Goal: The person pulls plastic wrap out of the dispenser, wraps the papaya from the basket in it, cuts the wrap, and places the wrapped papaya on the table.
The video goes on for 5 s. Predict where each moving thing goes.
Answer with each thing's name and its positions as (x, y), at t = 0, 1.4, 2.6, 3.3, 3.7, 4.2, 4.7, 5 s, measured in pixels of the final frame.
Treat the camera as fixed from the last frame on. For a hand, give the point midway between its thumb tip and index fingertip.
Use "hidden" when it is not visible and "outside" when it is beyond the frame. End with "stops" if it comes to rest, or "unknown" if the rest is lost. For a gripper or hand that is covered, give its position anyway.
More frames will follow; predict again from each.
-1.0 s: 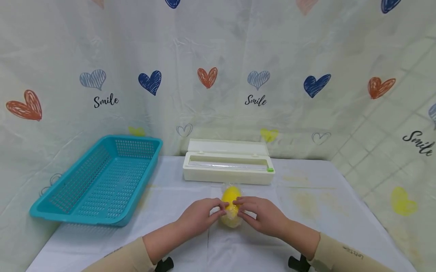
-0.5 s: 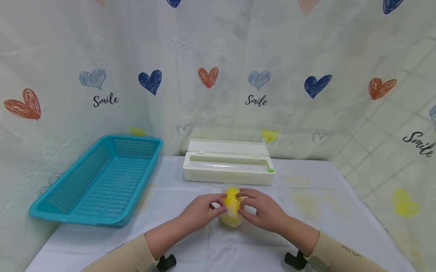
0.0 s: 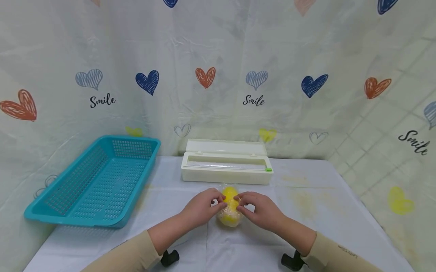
right hand: (244, 211) (243, 201) (239, 210) (238, 208) (241, 201) (241, 201) (241, 202) (240, 205)

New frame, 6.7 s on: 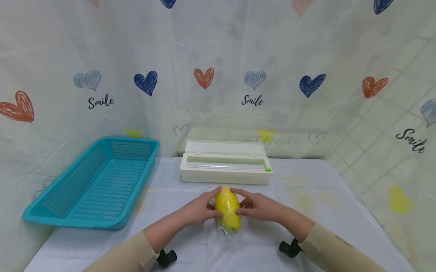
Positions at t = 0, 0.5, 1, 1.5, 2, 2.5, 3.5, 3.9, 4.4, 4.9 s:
yellow papaya in plastic wrap: (228, 209) (225, 199) stops
left hand: (229, 201) (226, 192) (221, 211) (220, 221) (223, 217) (224, 214) (226, 205) (224, 202) (222, 202) (228, 200)
right hand: (238, 202) (236, 195) (242, 203) (245, 220) (241, 216) (239, 214) (239, 210) (236, 207) (236, 206) (238, 203)

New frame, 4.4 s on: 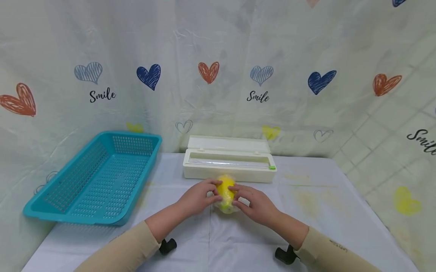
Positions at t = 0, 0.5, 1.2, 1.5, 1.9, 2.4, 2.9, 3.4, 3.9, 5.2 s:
left hand: (226, 201) (231, 199) (234, 197) (233, 199) (235, 198) (232, 197) (228, 190) (228, 186) (220, 191) (222, 192)
right hand: (240, 205) (242, 202) (239, 201) (239, 201) (243, 200) (241, 202) (239, 201) (243, 202) (253, 194) (246, 191)

